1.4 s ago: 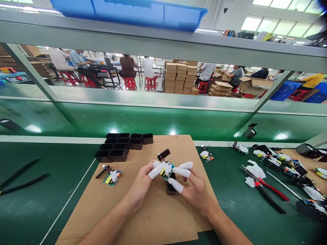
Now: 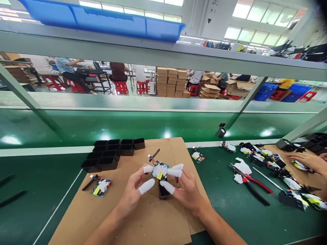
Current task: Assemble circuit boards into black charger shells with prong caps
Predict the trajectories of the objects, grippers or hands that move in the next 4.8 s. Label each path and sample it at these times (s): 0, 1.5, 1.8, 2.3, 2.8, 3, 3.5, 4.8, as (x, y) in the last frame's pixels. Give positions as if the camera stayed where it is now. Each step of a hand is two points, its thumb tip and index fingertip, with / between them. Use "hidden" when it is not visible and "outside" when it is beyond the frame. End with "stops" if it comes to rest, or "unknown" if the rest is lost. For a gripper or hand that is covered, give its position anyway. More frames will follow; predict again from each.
green circuit board with wired prong cap: (160, 171) (177, 163) (176, 163) (176, 174) (187, 186) (186, 187) (177, 198) (169, 193)
left hand: (156, 179)/(158, 174) (166, 197)/(163, 177) (165, 197)/(163, 181) (167, 195)/(165, 179) (166, 199)/(164, 174) (167, 198)/(165, 174) (168, 197)/(165, 172) (165, 200)/(166, 171)
right hand: (165, 180)/(165, 174) (185, 160)/(173, 164) (178, 163)/(173, 158) (178, 183)/(177, 164) (192, 206)/(186, 171) (193, 206)/(187, 172) (180, 233)/(174, 190) (167, 219)/(169, 188)

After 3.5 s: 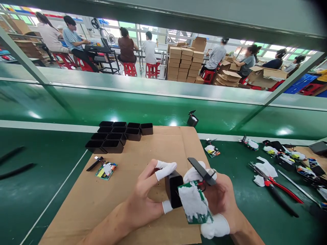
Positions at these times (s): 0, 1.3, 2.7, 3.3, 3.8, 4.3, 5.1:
green circuit board with wired prong cap: (195, 202) (183, 193) hidden hidden hidden hidden hidden
black charger shell: (175, 190) (172, 190) (169, 197) outside hidden hidden hidden
left hand: (179, 195)/(180, 167) (175, 196)/(180, 165) (181, 223)/(176, 179) unknown
right hand: outside/(190, 191) (180, 225)/(184, 188) unknown

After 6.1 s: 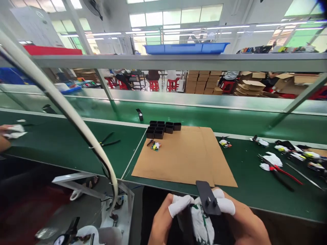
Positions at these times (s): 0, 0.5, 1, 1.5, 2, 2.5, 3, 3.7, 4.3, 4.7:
green circuit board with wired prong cap: (202, 223) (203, 222) (199, 217) (190, 199) hidden hidden hidden hidden (196, 209) (196, 218)
black charger shell: (187, 222) (191, 222) (198, 224) (194, 220) (191, 203) (192, 204) (192, 208) (197, 215) (195, 212) (195, 221)
left hand: (188, 204)/(189, 208) (201, 231)/(194, 204) outside/(185, 202) (178, 213)/(192, 202) (192, 212)/(179, 192) (189, 203)/(181, 192) (190, 207)/(180, 195) (196, 228)/(177, 197) (193, 230)/(181, 201) (194, 229)/(192, 207)
right hand: outside/(205, 214) outside/(207, 213) outside/(200, 198) (202, 240)/(206, 202) (198, 201)/(196, 192) (197, 200)/(195, 191) (202, 212)/(200, 192) (214, 225)/(207, 199) (196, 210)/(200, 199) (198, 215)/(201, 204)

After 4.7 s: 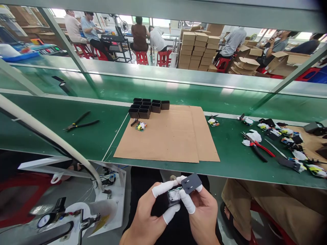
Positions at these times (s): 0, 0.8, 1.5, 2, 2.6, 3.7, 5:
green circuit board with wired prong cap: (175, 195) (183, 183) (185, 144) (185, 142) (188, 140) (189, 130) (179, 139)
black charger shell: (174, 197) (174, 207) (165, 139) stops
left hand: (173, 204)/(172, 185) (174, 212)/(169, 186) (168, 143)/(161, 134) (168, 143)/(163, 136) stops
right hand: (177, 193)/(182, 181) (182, 181)/(186, 167) (184, 140)/(185, 138) (183, 140)/(186, 135) (196, 137)/(192, 135) (185, 132)/(193, 130) (177, 142)/(177, 134)

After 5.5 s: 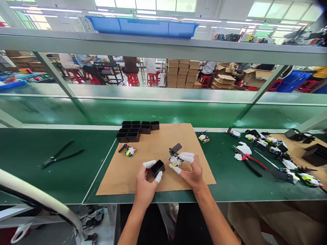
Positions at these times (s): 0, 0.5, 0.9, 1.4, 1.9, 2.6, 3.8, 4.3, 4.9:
green circuit board with wired prong cap: (176, 161) (178, 160) (180, 160) (179, 162) (180, 162) (179, 158) (175, 156) (200, 152) (201, 161)
right hand: (174, 163)/(179, 157) (177, 163)/(184, 157) (178, 162)/(183, 154) (175, 163)/(181, 155) (175, 163)/(181, 156) (177, 162)/(182, 155) (174, 160)/(175, 155) (196, 148)/(201, 146) (206, 157)/(202, 153)

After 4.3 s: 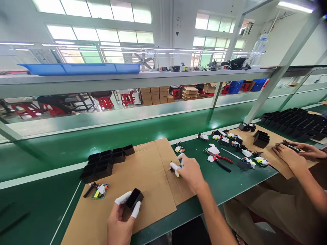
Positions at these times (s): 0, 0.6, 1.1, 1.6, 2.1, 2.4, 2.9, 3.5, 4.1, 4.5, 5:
green circuit board with wired prong cap: (176, 169) (178, 178) (179, 182) stops
right hand: (172, 165)/(176, 162) (181, 172)/(178, 169) (184, 178)/(178, 172) (188, 172)/(185, 170) (188, 185)/(180, 183) (188, 186)/(182, 185) (189, 187)/(185, 188) (187, 186)/(182, 184) (186, 187)/(183, 186) (188, 188)/(185, 180) (188, 186)/(181, 180)

